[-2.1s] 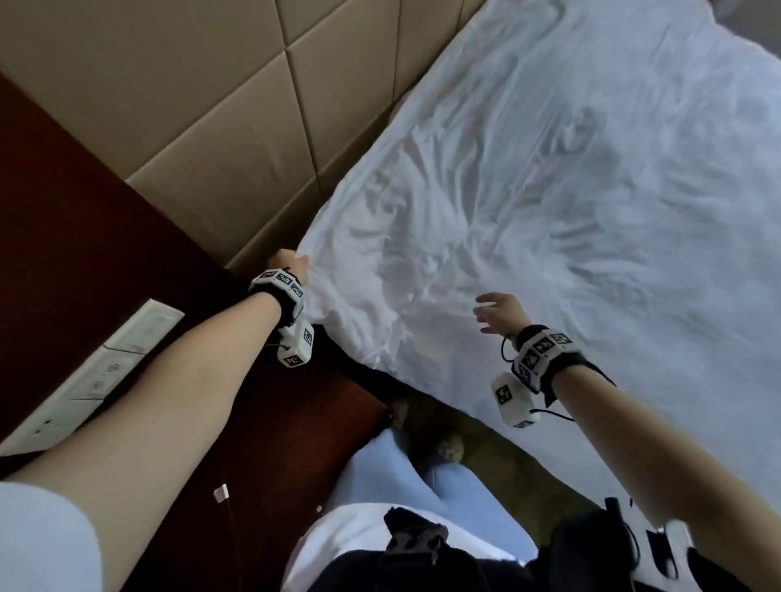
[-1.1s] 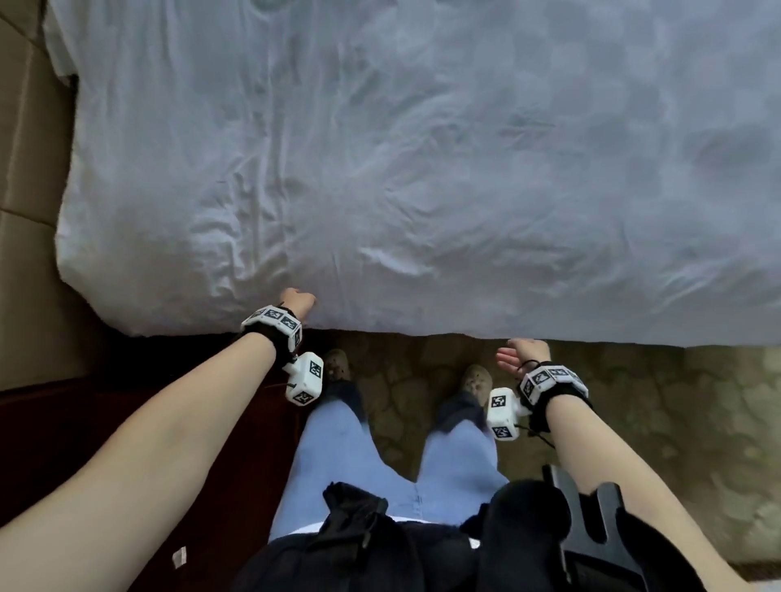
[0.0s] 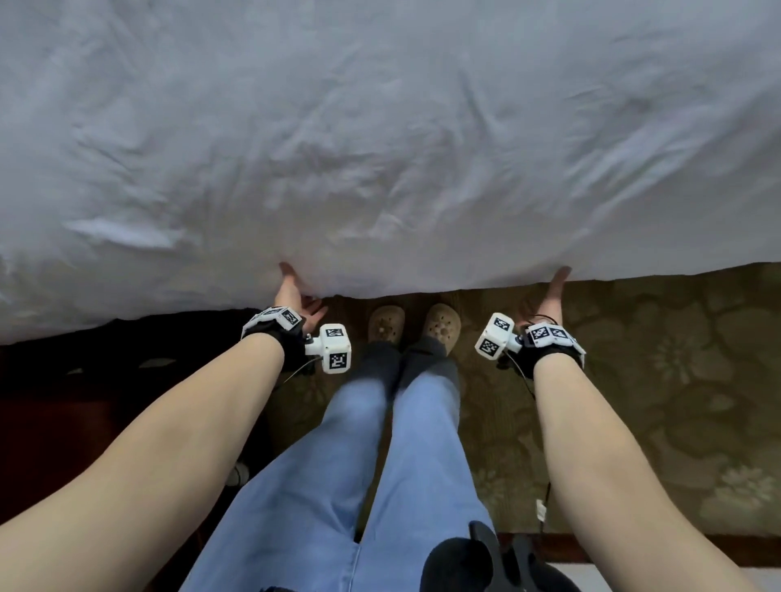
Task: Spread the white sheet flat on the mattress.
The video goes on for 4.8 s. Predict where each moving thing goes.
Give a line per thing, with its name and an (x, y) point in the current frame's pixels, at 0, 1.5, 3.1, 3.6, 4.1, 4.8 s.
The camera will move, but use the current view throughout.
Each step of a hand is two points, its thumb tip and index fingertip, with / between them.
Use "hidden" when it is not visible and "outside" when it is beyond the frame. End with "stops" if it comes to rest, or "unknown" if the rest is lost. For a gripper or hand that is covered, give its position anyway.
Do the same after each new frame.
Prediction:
white duvet: (390, 122) outside outside outside outside outside
left hand: (288, 255)/(301, 280) outside outside outside outside outside
right hand: (579, 256)/(541, 296) outside/(723, 64) unknown

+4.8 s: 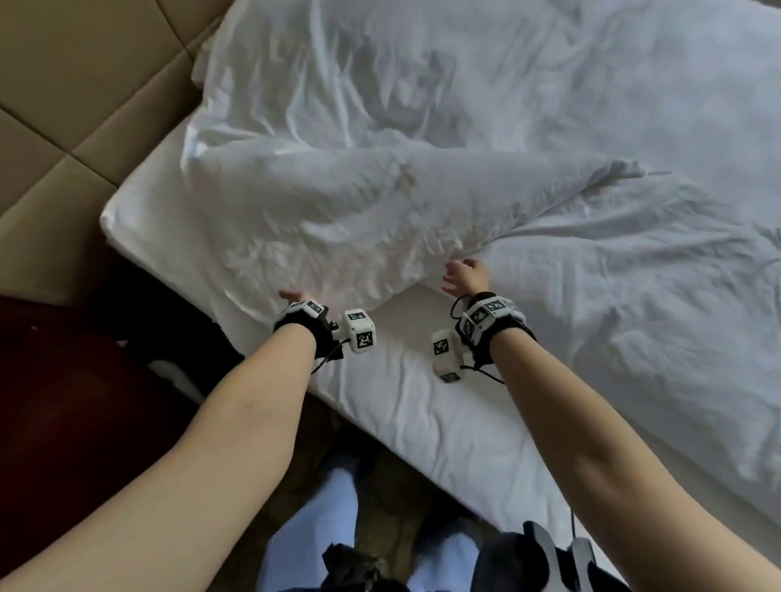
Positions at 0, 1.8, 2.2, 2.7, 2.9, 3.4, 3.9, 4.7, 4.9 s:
white duvet: (537, 159) outside (470, 13) (577, 177) stops
left hand: (316, 297)/(297, 294) outside outside (359, 26)/outside (419, 69)/(419, 31) (603, 228)/(615, 171) outside outside outside
right hand: (443, 266)/(453, 259) outside (434, 4)/outside (493, 79)/(507, 76) (580, 139)/(597, 137) outside outside outside outside

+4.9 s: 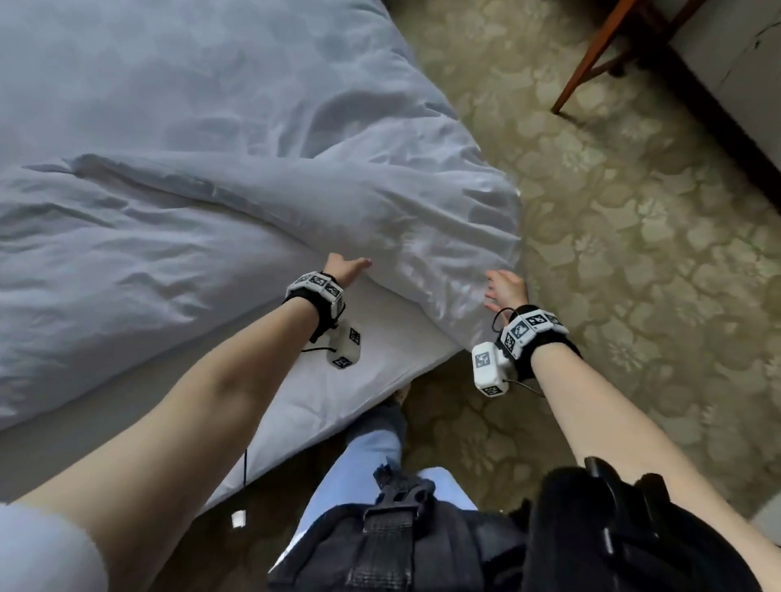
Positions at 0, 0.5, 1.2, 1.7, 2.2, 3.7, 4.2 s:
white duvet: (207, 171) (300, 163) (410, 76) (386, 0) outside outside outside
left hand: (373, 260)/(337, 263) (452, 251)/(428, 264) (560, 97)/(562, 93) outside outside outside outside
right hand: (483, 275)/(484, 278) (511, 246)/(516, 247) (585, 169)/(572, 128) outside outside outside outside

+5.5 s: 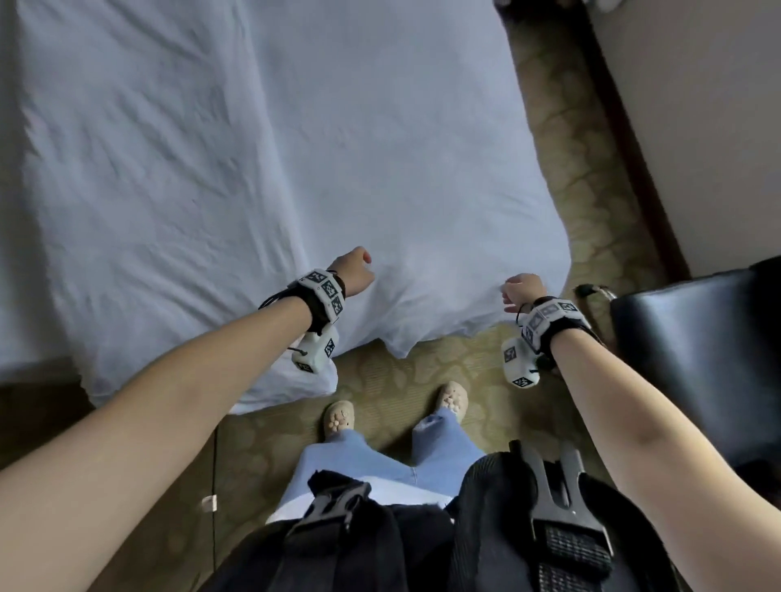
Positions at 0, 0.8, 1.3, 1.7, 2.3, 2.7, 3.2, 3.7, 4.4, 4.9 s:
white duvet: (293, 159) (293, 159) (293, 159) (356, 265) (392, 250) (360, 218) (314, 186) (224, 208) (239, 205) (239, 126)
left hand: (370, 274)/(368, 263) (561, 248)/(549, 233) (546, 220)/(536, 201) (532, 225)/(519, 210) (589, 237)/(548, 231) (594, 189)/(554, 190) (510, 222)/(513, 225) (342, 290)/(334, 296) (323, 282)/(296, 289) (351, 175)/(318, 172)
right hand: (501, 291)/(500, 291) (629, 256)/(623, 253) (592, 219)/(590, 221) (544, 211)/(538, 228) (587, 183)/(574, 193) (584, 125)/(574, 131) (523, 115)/(525, 118) (311, 149)/(314, 142) (338, 161)/(328, 164) (421, 77)/(415, 67)

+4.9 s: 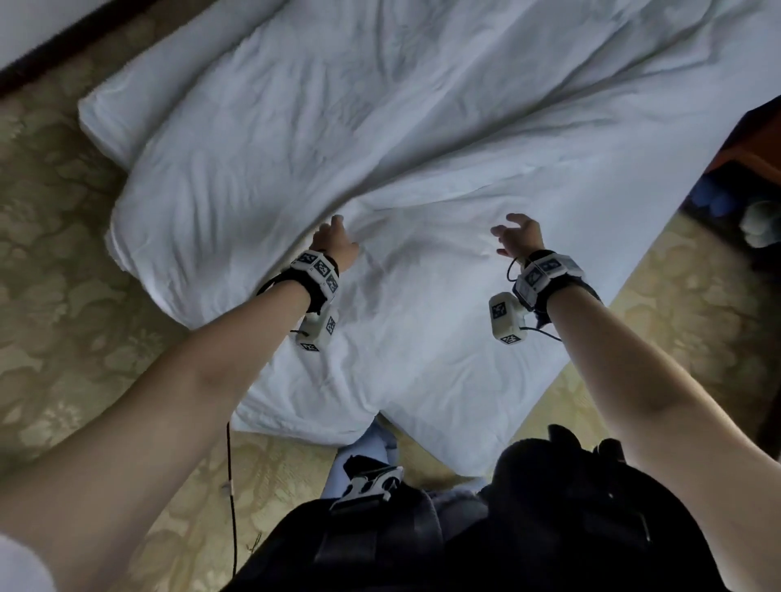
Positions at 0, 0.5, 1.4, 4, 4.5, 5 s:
white duvet: (378, 159) (378, 159) (378, 159) hidden outside outside
left hand: (353, 245)/(338, 220) (541, 298)/(520, 264) (662, 207)/(638, 181) unknown
right hand: (492, 229)/(503, 218) (721, 289)/(722, 276) outside unknown

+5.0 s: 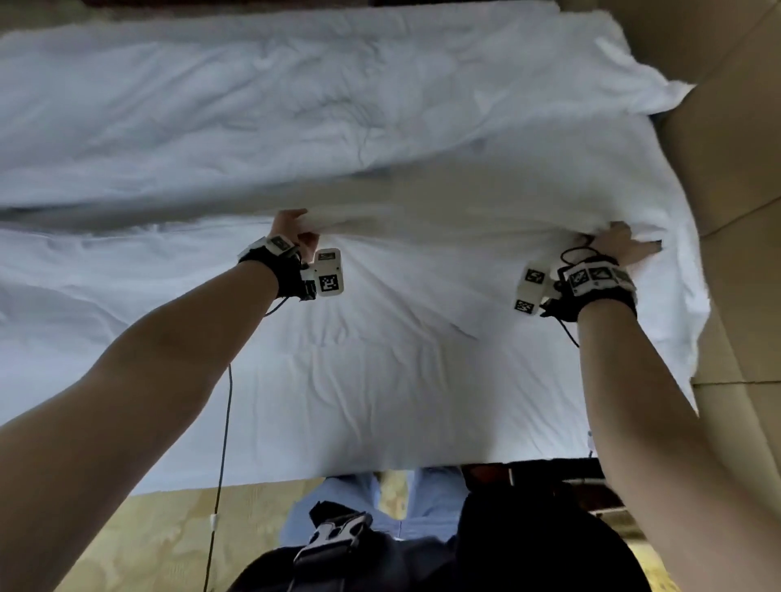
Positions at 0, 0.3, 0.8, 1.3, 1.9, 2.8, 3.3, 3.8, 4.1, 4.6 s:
white duvet: (330, 195) (379, 156) (381, 170) (422, 157) (426, 166) (252, 153) stops
left hand: (308, 215)/(305, 219) (302, 130)/(303, 127) (414, 194)/(407, 176) (469, 199)/(458, 174) (468, 235)/(461, 203) (299, 319)/(279, 291) outside outside outside outside
right hand: (608, 234)/(622, 239) (619, 73)/(667, 51) (535, 135)/(564, 121) (622, 189)/(616, 188) (619, 236)/(645, 264) (416, 296)/(433, 290) (80, 384)/(102, 344) outside outside outside

